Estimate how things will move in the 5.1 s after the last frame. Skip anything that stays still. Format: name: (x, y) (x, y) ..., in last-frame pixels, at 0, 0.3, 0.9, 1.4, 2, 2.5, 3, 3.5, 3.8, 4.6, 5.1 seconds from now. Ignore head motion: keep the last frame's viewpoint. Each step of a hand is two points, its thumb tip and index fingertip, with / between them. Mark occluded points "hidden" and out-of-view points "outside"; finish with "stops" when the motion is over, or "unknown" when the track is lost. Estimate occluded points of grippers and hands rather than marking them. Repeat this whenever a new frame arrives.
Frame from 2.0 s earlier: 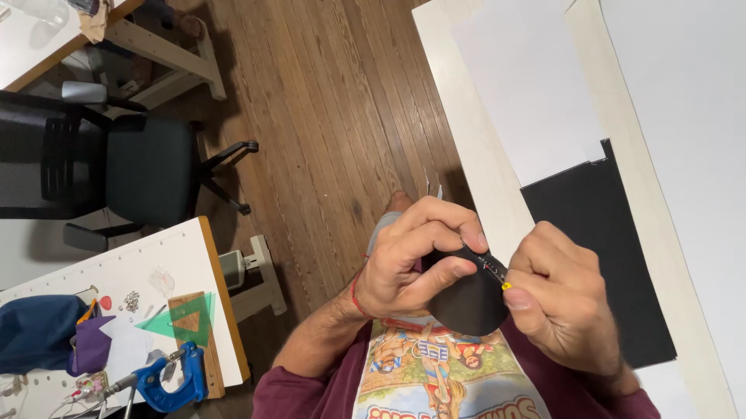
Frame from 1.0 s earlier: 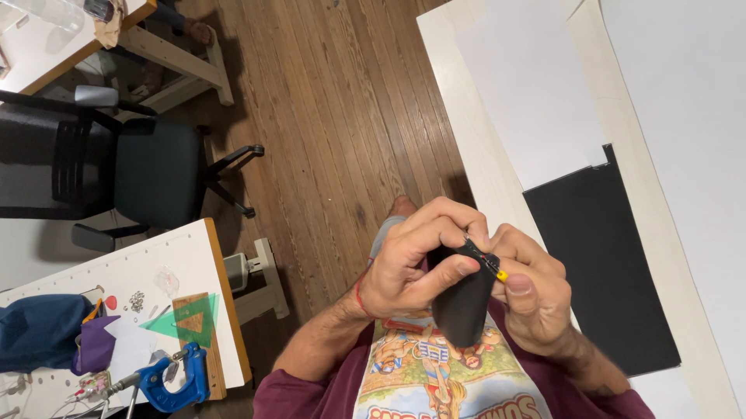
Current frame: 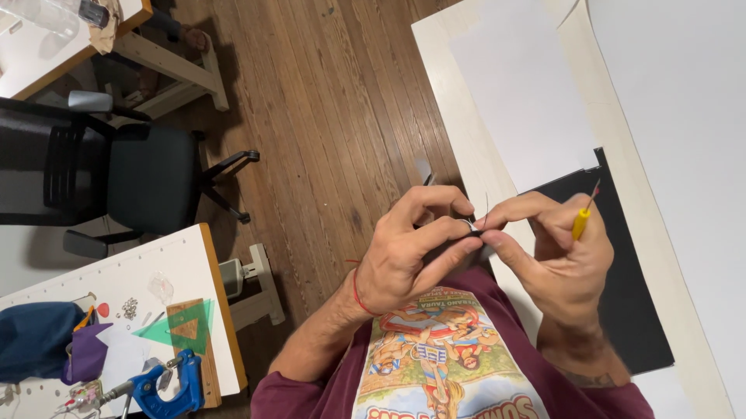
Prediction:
yellow seam ripper: (583, 216) (559, 181) (504, 257) (494, 247) (513, 225) (562, 194) (536, 151) (471, 198) (469, 203) outside outside
black and white fabric strip: (464, 248) (466, 269) (468, 270) (459, 279) (473, 270) (457, 256) (443, 231) (417, 157) (403, 162) (453, 377) outside
left hand: (473, 240)/(470, 233) (476, 244)/(474, 241) (466, 225)/(464, 230) (472, 233)/(468, 239) (487, 248)/(479, 247) (455, 233)/(452, 235) (419, 211)/(421, 210) (393, 205)/(404, 190) (377, 213)/(376, 204) (374, 255)/(406, 238) (415, 262)/(453, 232)
right hand: (489, 235)/(550, 243) (481, 229)/(519, 221) (505, 265)/(516, 271) (495, 255)/(508, 263) (523, 239)/(504, 244) (478, 223)/(534, 223) (489, 171)/(514, 171) (407, 208)/(459, 215) (429, 192)/(451, 203) (530, 418)/outside unknown

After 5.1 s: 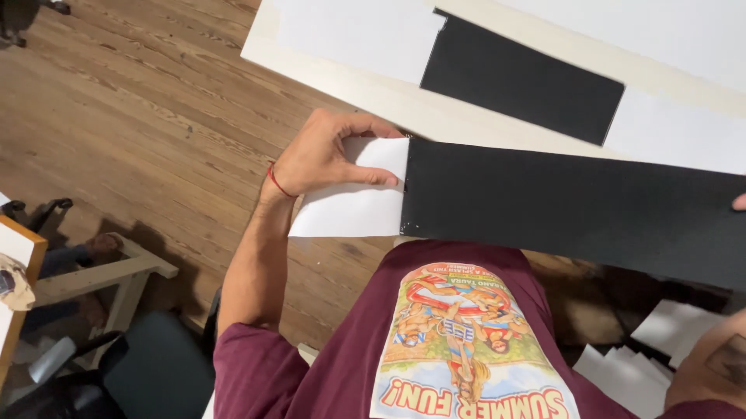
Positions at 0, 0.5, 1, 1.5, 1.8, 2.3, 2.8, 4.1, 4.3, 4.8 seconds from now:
yellow seam ripper: (662, 150) (686, 148) (721, 143) (713, 108) (701, 102) (647, 80) (587, 111) (646, 76) (607, 77) (574, 96)
black and white fabric strip: (571, 204) (652, 107) (601, 112) (554, 107) (540, 106) (523, 102) (516, 110) (523, 121) (517, 122) (454, 129)
left hand: (395, 187)/(399, 142) (494, 145)/(480, 156) (580, 146)/(586, 137) (514, 145)/(526, 136) (510, 139)/(520, 130) (501, 131)/(513, 125) (506, 128)/(510, 114) (474, 115)/(476, 118) (468, 123)/(469, 120) (378, 122)/(373, 112)

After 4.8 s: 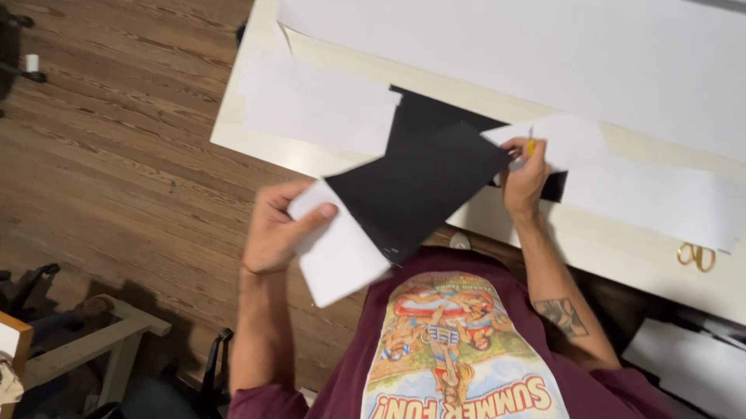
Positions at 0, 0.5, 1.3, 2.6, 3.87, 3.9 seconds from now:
yellow seam ripper: (530, 145) (649, 185) (605, 162) (521, 269) (502, 284) (502, 282)
black and white fabric strip: (420, 192) (437, 141) (493, 208) (487, 280) (474, 310) (474, 310)
left hand: (343, 206)/(338, 196) (292, 120)/(272, 109) (506, 190)/(509, 186) (459, 249)/(463, 253) (470, 276)/(469, 277) (470, 275)/(468, 277)
right hand: (502, 157)/(514, 149) (613, 168)/(628, 179) (532, 168)/(578, 162) (529, 273)/(532, 271) (510, 298)/(510, 293) (508, 297)/(509, 293)

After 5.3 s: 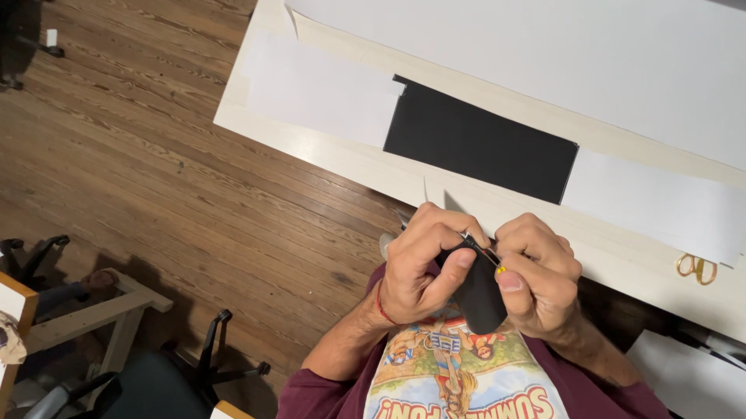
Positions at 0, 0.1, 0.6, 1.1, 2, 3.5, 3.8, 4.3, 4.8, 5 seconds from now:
yellow seam ripper: (500, 269) (500, 273) (501, 273) (501, 271) (500, 275) (499, 277) (496, 273) (493, 270) (500, 263) (551, 235)
black and white fabric strip: (479, 296) (479, 298) (472, 299) (472, 298) (470, 300) (472, 305) (468, 304) (459, 300) (456, 304) (476, 292)
left hand: (473, 250)/(471, 262) (474, 254)/(469, 265) (474, 258)/(467, 265) (477, 255)/(468, 262) (473, 255)/(464, 261) (480, 259)/(469, 265) (477, 257)/(466, 264) (479, 260)/(461, 263) (485, 265)/(470, 268) (474, 251)/(464, 257)
right hand: (505, 271)/(507, 284) (504, 273)/(507, 286) (504, 276)/(506, 287) (501, 275)/(505, 287) (500, 278)/(511, 284) (502, 278)/(502, 295) (496, 275)/(499, 291) (491, 268)/(489, 289) (507, 269)/(497, 288) (546, 246)/(523, 264)

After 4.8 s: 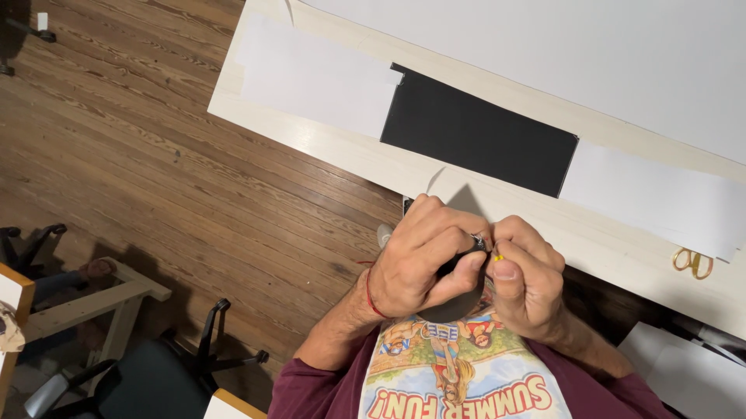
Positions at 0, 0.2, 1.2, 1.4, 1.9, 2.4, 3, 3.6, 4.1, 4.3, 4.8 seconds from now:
yellow seam ripper: (499, 257) (552, 229) (532, 189) (531, 193) (512, 290) (511, 281) (500, 265) (497, 249) (512, 222) (572, 220) (575, 151)
black and white fabric strip: (455, 298) (475, 286) (482, 296) (482, 302) (466, 285) (467, 284) (470, 282) (472, 273) (474, 252) (484, 197) (480, 199)
left hand: (485, 259)/(469, 261) (474, 245)/(464, 250) (465, 270)/(460, 267) (464, 279)/(460, 276) (454, 260)/(453, 255) (462, 261)/(460, 256) (474, 251)/(467, 250) (478, 240)/(471, 239) (474, 217)/(467, 216) (433, 199)/(436, 199) (424, 219)/(411, 214)
right hand: (506, 263)/(495, 282) (547, 240)/(523, 258) (479, 242)/(522, 221) (476, 249)/(520, 225) (511, 292)/(525, 288) (503, 276)/(520, 274) (501, 276)/(507, 270) (492, 263)/(501, 251) (523, 232)/(512, 232) (577, 232)/(548, 228) (498, 191)/(561, 177)

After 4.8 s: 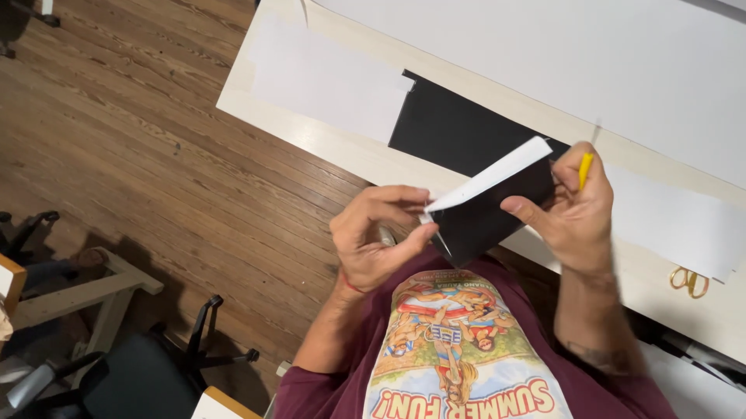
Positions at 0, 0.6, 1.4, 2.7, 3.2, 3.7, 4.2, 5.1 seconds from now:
yellow seam ripper: (586, 165) (520, 111) (538, 196) (587, 203) (559, 237) (481, 260) (487, 243) (508, 247)
black and white fabric strip: (490, 207) (510, 198) (426, 193) (432, 198) (422, 196) (425, 176) (441, 179) (437, 163)
left hand: (434, 225)/(422, 219) (445, 232)/(446, 240) (453, 229)/(450, 242) (432, 257)/(439, 261) (438, 240)/(444, 240) (452, 235)/(457, 223) (471, 234)/(469, 233) (452, 222)/(459, 216)
right hand: (507, 200)/(571, 190) (506, 186)/(540, 130) (481, 246)/(538, 208) (494, 192)/(569, 205) (546, 238)/(553, 259) (480, 264)/(510, 293) (489, 250)/(497, 275) (515, 249)/(507, 275)

